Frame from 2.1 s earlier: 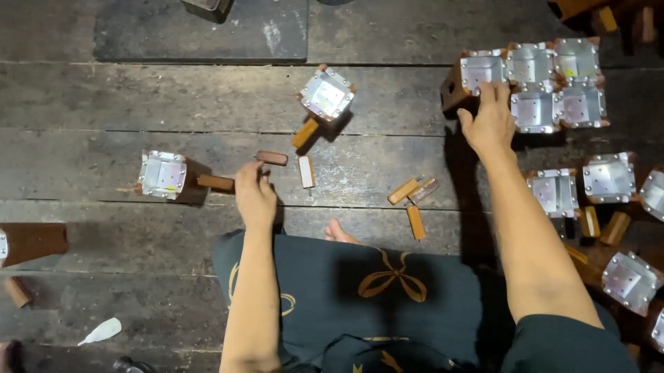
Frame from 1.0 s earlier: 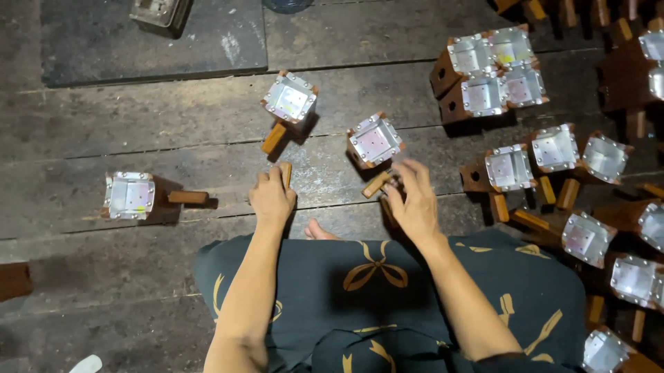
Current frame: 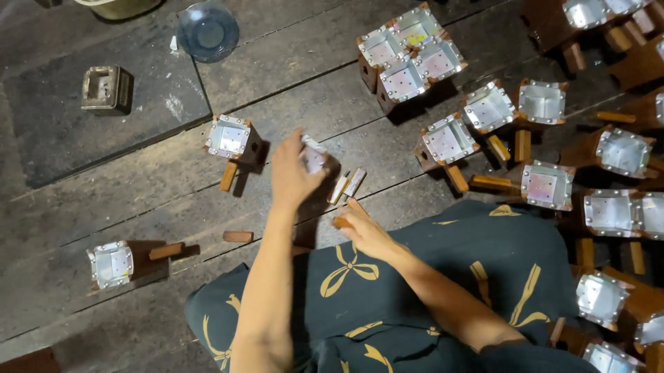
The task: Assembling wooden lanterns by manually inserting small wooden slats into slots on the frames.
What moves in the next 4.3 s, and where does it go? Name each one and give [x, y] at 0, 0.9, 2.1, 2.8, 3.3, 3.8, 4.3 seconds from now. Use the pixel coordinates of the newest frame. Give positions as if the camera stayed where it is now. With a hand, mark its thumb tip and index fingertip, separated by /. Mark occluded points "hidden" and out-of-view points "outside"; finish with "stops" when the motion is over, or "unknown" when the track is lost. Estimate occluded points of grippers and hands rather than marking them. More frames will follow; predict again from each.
wooden lantern frame with metal top: [315, 161] [287, 230] [297, 227] [299, 229] [303, 230] [303, 229] [309, 230]
small orange wooden slat: [343, 222] [350, 215] [328, 228] [319, 234] [331, 235] [331, 230] [336, 236]
left hand: [329, 171]/[302, 130] [286, 231]/[266, 227] [302, 242]/[281, 210] [310, 246]/[286, 213] [316, 248]/[295, 212] [310, 243]/[294, 210] [313, 247]/[302, 210]
right hand: [344, 229]/[340, 219] [344, 216]/[342, 211] [324, 234]/[324, 215] [321, 242]/[319, 223] [328, 239]/[326, 225] [328, 240]/[330, 214] [334, 224]/[337, 237]

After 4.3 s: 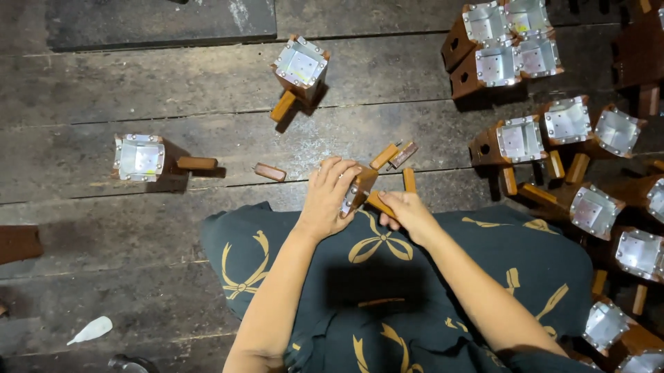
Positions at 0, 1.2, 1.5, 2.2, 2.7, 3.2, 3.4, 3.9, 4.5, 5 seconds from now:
wooden lantern frame with metal top: [358, 190] [358, 193] [360, 192] [370, 177] [369, 181] [369, 182] [369, 183] [385, 183] [371, 184] [365, 180]
wooden lantern with metal top and handle: [302, 67] [302, 67] [302, 67] [302, 67] [303, 65] [213, 89] [150, 119] [145, 123] stops
left hand: [353, 208]/[362, 167] [355, 208]/[363, 170] [357, 213]/[366, 169] [153, 172]/[162, 167] [322, 92]/[304, 76] [223, 93]/[225, 89] [162, 139]/[167, 136] [395, 163]/[388, 140] [378, 153]/[370, 156] [368, 147]/[359, 155]
right hand: [379, 192]/[377, 206] [382, 194]/[380, 212] [371, 212]/[382, 191] [386, 208]/[393, 192] [384, 210]/[391, 194] [384, 212]/[391, 193] [384, 212]/[391, 194] [382, 211]/[392, 195] [378, 199]/[378, 219] [381, 205]/[389, 199]

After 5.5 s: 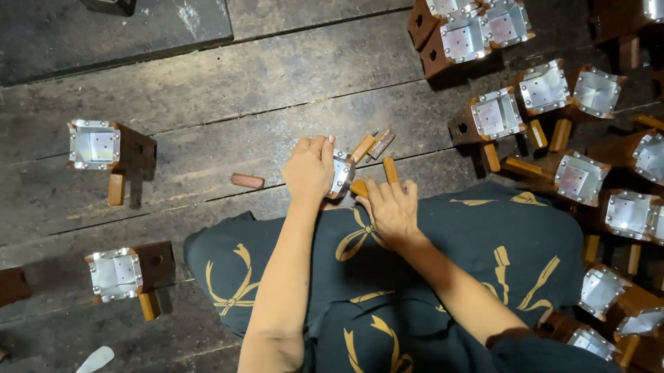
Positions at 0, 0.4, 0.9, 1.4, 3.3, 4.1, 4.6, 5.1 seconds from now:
wooden lantern frame with metal top: [338, 174] [344, 172] [353, 173] [345, 177] [336, 177] [318, 175] [316, 172] [314, 168]
small orange wooden slat: [360, 189] [362, 188] [372, 188] [381, 187] [354, 191] [345, 185] [345, 181] [352, 186]
left hand: [332, 141]/[328, 150] [340, 140]/[334, 150] [359, 149]/[355, 150] [344, 149]/[350, 147] [336, 138]/[328, 146] [315, 134]/[308, 146] unknown
right hand: [358, 201]/[366, 182] [365, 188]/[368, 191] [371, 186]/[369, 185] [378, 176]/[376, 188] [359, 207]/[361, 204] [353, 176]/[348, 181] [342, 188]/[355, 203] [369, 197]/[346, 179]

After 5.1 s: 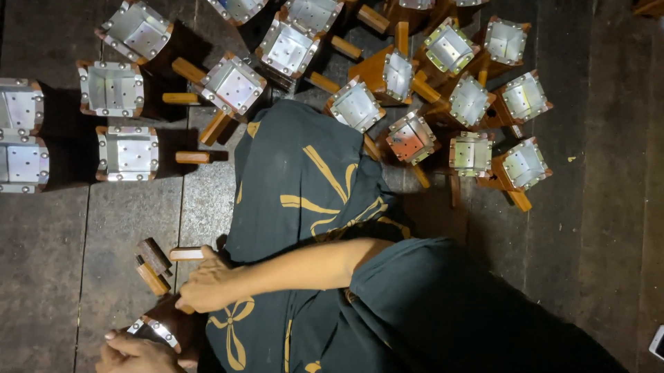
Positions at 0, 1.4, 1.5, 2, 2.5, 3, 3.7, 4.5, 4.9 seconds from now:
wooden lantern frame with metal top: [161, 332] [156, 341] [156, 341] [148, 343] [151, 337] [150, 332] [158, 336] [155, 338] [155, 343]
small orange wooden slat: [186, 307] [182, 315] [185, 313] [152, 327] [186, 298] [161, 317] [195, 291] [162, 326] [169, 316]
left hand: [110, 334]/[128, 344] [100, 346]/[124, 345] [100, 346]/[124, 345] [90, 365]/[120, 359] [96, 348]/[119, 341] [101, 353]/[122, 345] [105, 348]/[122, 339] [102, 363]/[128, 350] [104, 363]/[128, 351]
right hand: [203, 291]/[178, 308] [175, 322]/[210, 301] [165, 313]/[197, 319] [159, 329]/[138, 320] [166, 300]/[193, 296] [172, 307]/[150, 314] [181, 286]/[195, 291] [176, 327]/[156, 321] [161, 316]/[159, 304]

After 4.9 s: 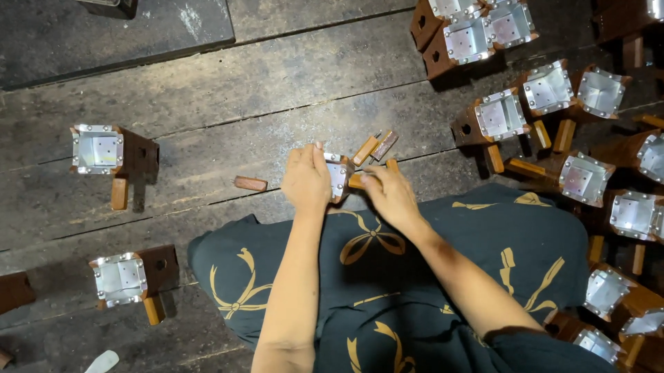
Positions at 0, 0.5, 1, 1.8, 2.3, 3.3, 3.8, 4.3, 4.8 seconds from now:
wooden lantern frame with metal top: [335, 178] [339, 179] [341, 180] [340, 177] [340, 178] [343, 190] [351, 184] [378, 178] [365, 163]
small orange wooden slat: [358, 181] [364, 185] [364, 187] [363, 185] [360, 185] [380, 186] [416, 200] [468, 177] [407, 158]
left hand: [318, 146]/[319, 157] [323, 146]/[322, 154] [325, 148]/[324, 155] [324, 146]/[322, 154] [326, 146]/[324, 157] [320, 156]/[325, 140] [329, 163]/[351, 156] [374, 166]/[349, 123] [383, 177]/[318, 132]
right hand: [363, 177]/[363, 169] [366, 178]/[365, 170] [370, 177]/[366, 174] [361, 193]/[362, 180] [366, 183]/[363, 180] [367, 194]/[390, 193] [424, 198]/[382, 170] [519, 126]/[490, 166] [474, 90]/[456, 122]

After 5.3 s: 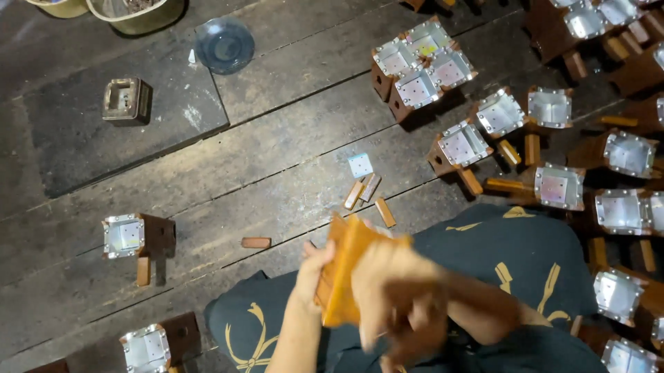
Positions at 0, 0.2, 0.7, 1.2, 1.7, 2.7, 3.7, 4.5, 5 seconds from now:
wooden lantern frame with metal top: [353, 269] [363, 311] [363, 319] [316, 222] [314, 226] [321, 222] [298, 239] [361, 293] [338, 254]
small orange wooden slat: hidden hidden hidden [354, 212] [354, 211] [351, 209] [357, 222] [369, 244] [375, 255]
left hand: [327, 245]/[316, 240] [351, 289]/[392, 266] [347, 302]/[374, 270] [322, 227]/[278, 200] [336, 238]/[275, 225] [304, 206]/[302, 196] [314, 261]/[253, 230] [362, 322]/[350, 290] [349, 282]/[314, 247]
right hand: [393, 365]/[371, 345] outside/[414, 369] outside/[384, 367] [414, 155]/[392, 170] [404, 147]/[384, 162] [391, 149]/[373, 159] [352, 227]/[348, 206] [396, 294]/[395, 295] [369, 271]/[394, 265]

